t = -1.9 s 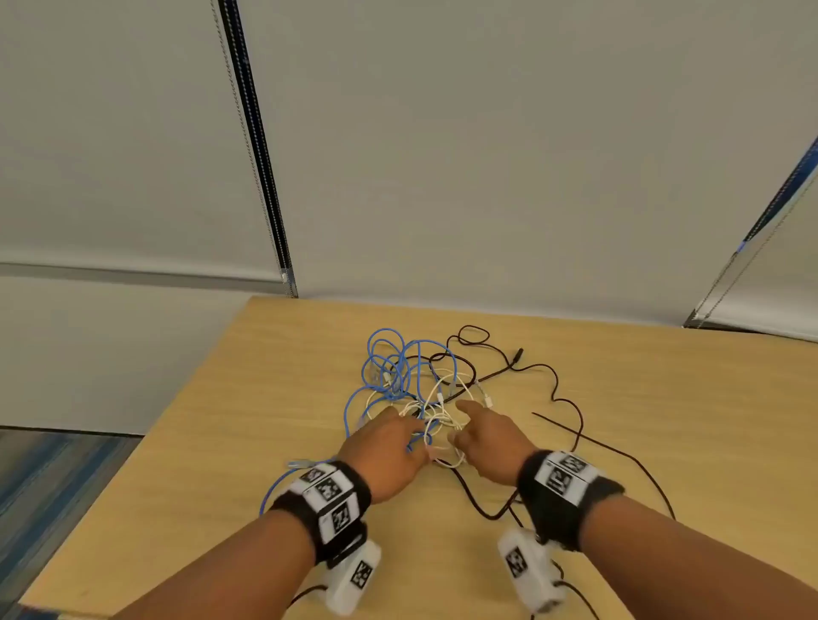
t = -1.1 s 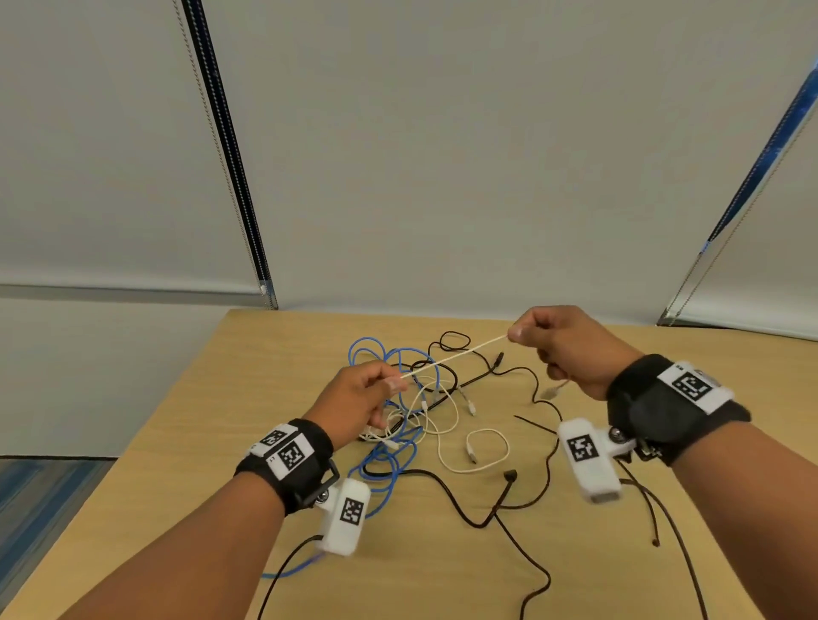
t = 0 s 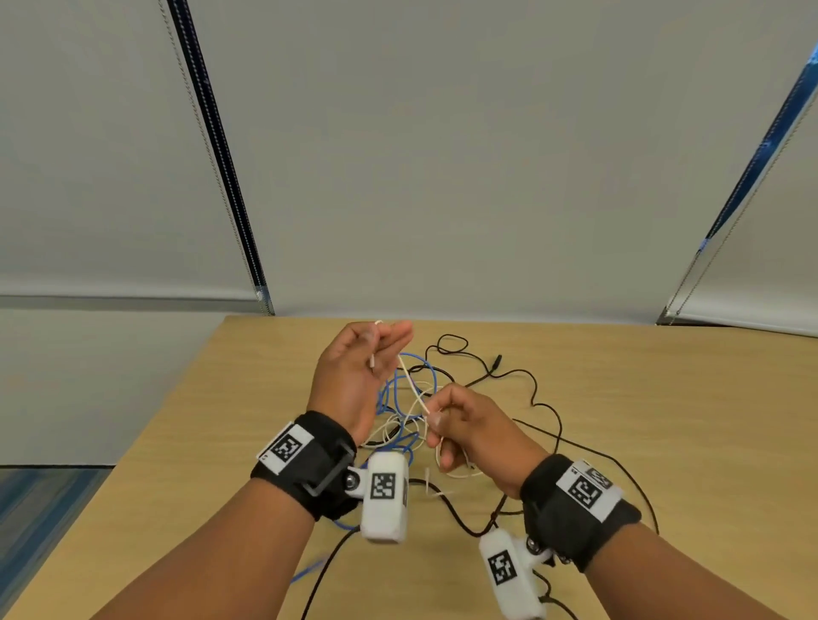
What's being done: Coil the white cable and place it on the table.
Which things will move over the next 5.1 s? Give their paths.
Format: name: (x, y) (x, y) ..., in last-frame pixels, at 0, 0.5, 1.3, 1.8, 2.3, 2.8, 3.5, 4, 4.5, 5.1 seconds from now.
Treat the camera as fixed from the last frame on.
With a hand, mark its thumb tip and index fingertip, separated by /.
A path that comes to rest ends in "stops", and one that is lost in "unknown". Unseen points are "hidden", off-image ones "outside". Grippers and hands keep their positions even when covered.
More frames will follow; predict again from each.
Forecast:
short white cable: (412, 384) (440, 352) (449, 353) (450, 361) (421, 363) (460, 368) (426, 378) (446, 388) (448, 402) (456, 390)
left hand: (377, 331)/(390, 339) (421, 351)/(432, 365) (441, 362)/(448, 379) (431, 360)/(438, 365) (346, 319)/(356, 333) (426, 388)/(439, 402) (416, 361)/(434, 373) (442, 388)/(448, 401) (438, 379)/(449, 397) (434, 391)/(430, 402)
right hand: (429, 418)/(427, 420) (452, 355)/(451, 355) (459, 336)/(452, 337) (475, 356)/(471, 358) (522, 390)/(516, 396) (504, 348)/(503, 356) (430, 406)/(441, 421) (453, 361)/(450, 373) (450, 365)/(446, 378) (457, 355)/(454, 367)

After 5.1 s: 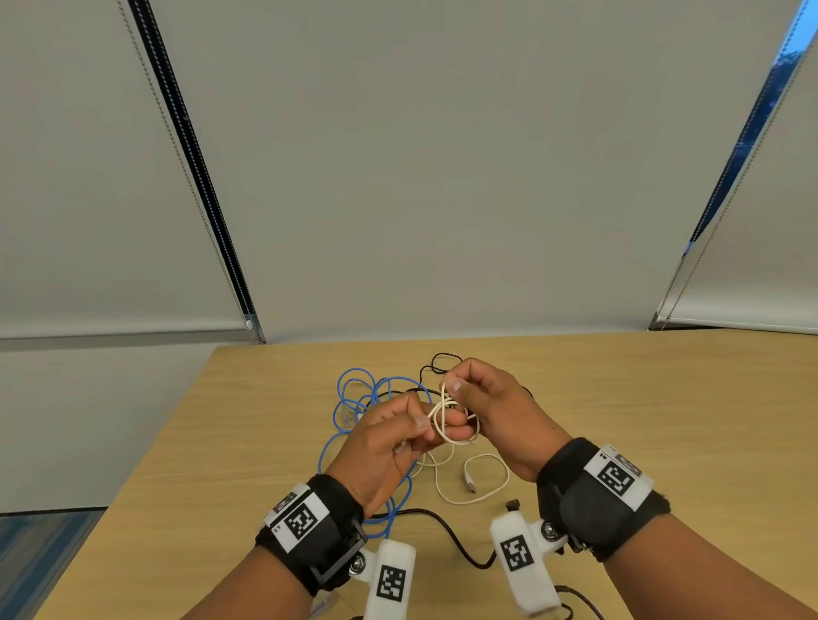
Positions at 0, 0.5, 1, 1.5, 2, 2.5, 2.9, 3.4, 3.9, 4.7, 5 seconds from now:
short white cable: (450, 419) (447, 413) (447, 424) (421, 417) (430, 411) (426, 414) (435, 419) (433, 432) (448, 418) (452, 413) (437, 418)
left hand: (427, 421)/(423, 434) (447, 416)/(435, 408) (446, 411)/(441, 415) (419, 402)/(420, 405) (427, 406)/(429, 407) (417, 414)/(427, 420) (417, 420)/(434, 417) (416, 430)/(429, 421) (402, 410)/(414, 408) (441, 432)/(441, 434) (425, 402)/(426, 400)
right hand: (449, 381)/(447, 395) (449, 381)/(446, 392) (450, 402)/(451, 399) (433, 410)/(426, 416) (433, 409)/(443, 411) (441, 413)/(448, 414) (455, 428)/(443, 413) (458, 420)/(453, 427) (465, 409)/(455, 417) (464, 404)/(466, 409) (451, 416)/(452, 421)

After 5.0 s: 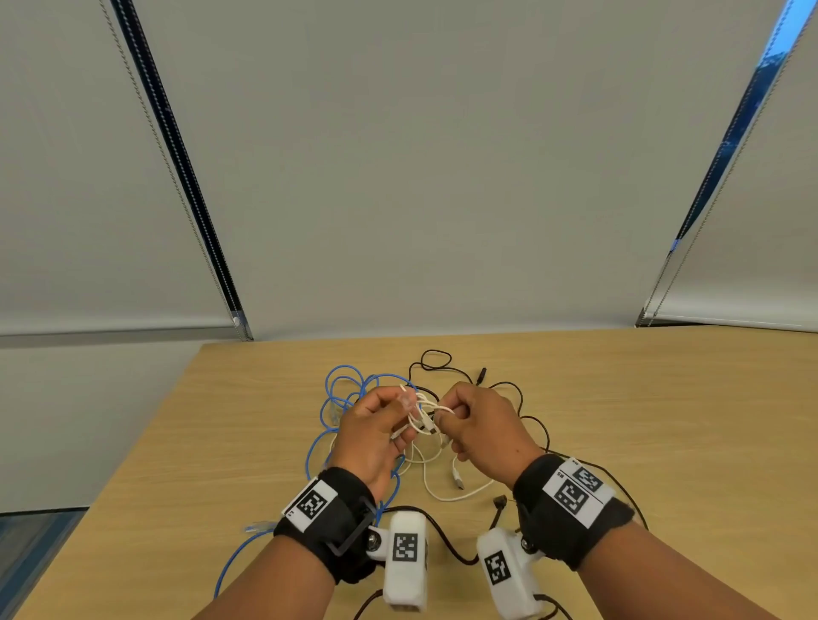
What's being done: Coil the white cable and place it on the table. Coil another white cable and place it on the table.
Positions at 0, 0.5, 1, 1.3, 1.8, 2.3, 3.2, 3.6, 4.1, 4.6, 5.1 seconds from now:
short white cable: (424, 415) (424, 418) (423, 425) (419, 426) (433, 406) (432, 405) (430, 431) (425, 429) (423, 433) (410, 464) (321, 461)
left hand: (412, 399)/(413, 397) (414, 414)/(409, 414) (422, 424)/(413, 406) (419, 419)/(408, 402) (417, 447)/(403, 429) (430, 434)/(432, 437) (424, 422)/(427, 428) (418, 413)/(420, 413) (414, 418)/(419, 412) (402, 460)/(405, 464) (305, 454)/(313, 454)
right hand: (438, 413)/(439, 419) (432, 422)/(431, 425) (428, 424)/(427, 431) (420, 431)/(420, 440) (446, 401)/(446, 409) (441, 399)/(443, 408) (439, 405)/(432, 408) (437, 408)/(434, 409) (432, 444)/(414, 435) (432, 462)/(426, 468) (388, 461)/(379, 467)

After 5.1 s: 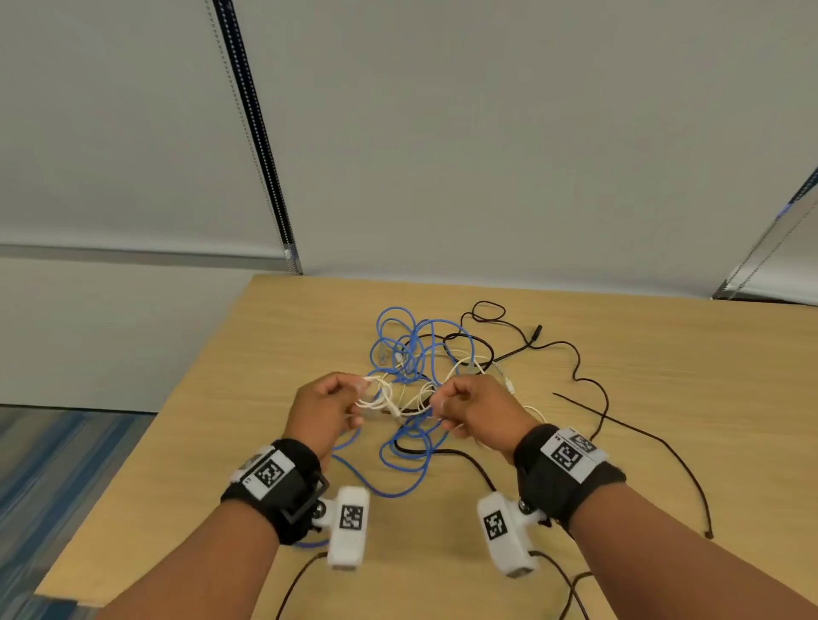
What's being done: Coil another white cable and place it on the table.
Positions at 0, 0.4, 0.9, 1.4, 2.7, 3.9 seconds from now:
short white cable: (377, 396) (308, 394) stops
thick white USB cable: (463, 381) (424, 392) (418, 386) (455, 327) (509, 301) (480, 292)
blue network cable: (406, 390) (406, 390) (406, 390) (462, 420) (614, 433) (614, 433)
left hand: (361, 388)/(369, 388) (292, 403)/(295, 393) (397, 398)/(404, 391) (445, 315)/(448, 295) (476, 315)/(496, 337) (475, 263)/(485, 291)
right hand: (443, 405)/(434, 410) (447, 401)/(422, 399) (427, 397)/(427, 394) (471, 346)/(483, 367) (548, 284)/(540, 263) (518, 323)/(514, 334)

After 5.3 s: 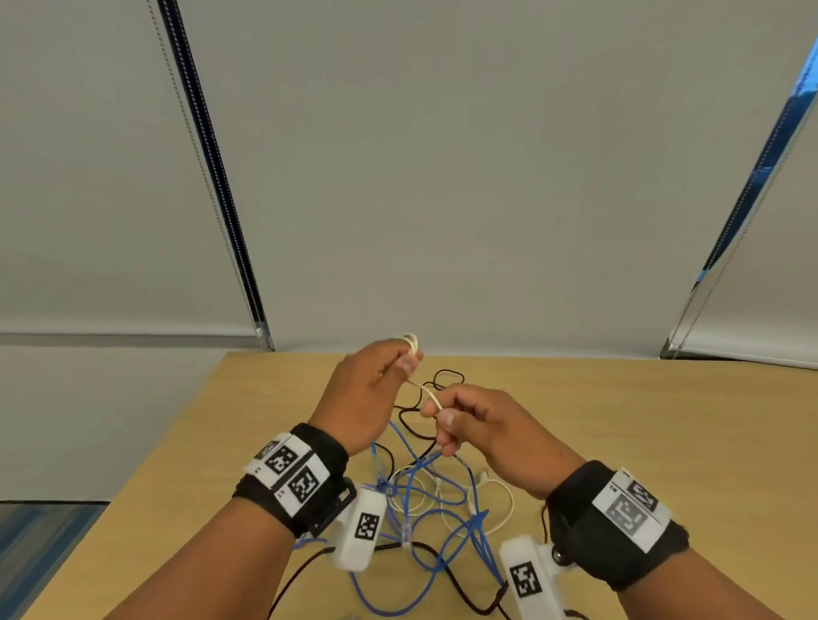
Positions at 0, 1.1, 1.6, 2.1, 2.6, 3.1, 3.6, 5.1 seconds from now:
thick white USB cable: (415, 364) (375, 369) (453, 400) (458, 411) (449, 406) (468, 414) (482, 432) (472, 435)
left hand: (408, 355)/(419, 363) (353, 345)/(364, 370) (439, 407)/(449, 432) (443, 390)/(451, 409) (437, 391)/(450, 400) (442, 401)/(454, 412) (451, 414)/(452, 430) (460, 429)/(468, 436)
right hand: (442, 411)/(425, 417) (510, 386)/(510, 394) (477, 381)/(468, 395) (482, 393)/(477, 402) (482, 407)/(478, 407) (482, 417)/(481, 428) (505, 412)/(513, 432) (474, 443)/(462, 434)

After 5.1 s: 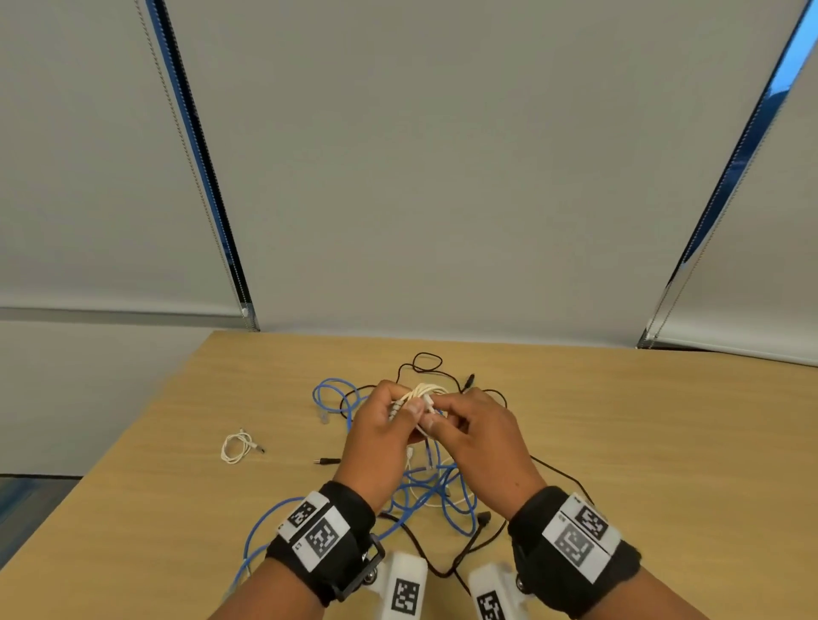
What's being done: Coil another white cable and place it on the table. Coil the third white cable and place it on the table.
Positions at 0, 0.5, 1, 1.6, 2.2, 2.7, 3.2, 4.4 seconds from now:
thick white USB cable: (422, 401) (359, 372) (351, 404) (271, 399) (243, 446) (234, 441) (234, 441) hidden
thin white cable: (432, 488) (432, 488) (432, 488) (432, 488) (354, 460) (345, 396) (387, 317) (353, 305)
left hand: (415, 398)/(423, 404) (345, 370)/(349, 374) (334, 387)/(337, 380) (259, 390)/(266, 398) (225, 425)/(235, 416) (366, 393)/(371, 379) (391, 396)/(393, 403) (319, 304)/(333, 316)
right hand: (426, 410)/(416, 402) (375, 408)/(360, 411) (369, 401)/(369, 382) (366, 391)/(352, 397) (384, 448)/(378, 444) (379, 384)/(380, 389) (461, 256)/(453, 258) (437, 347)/(433, 360)

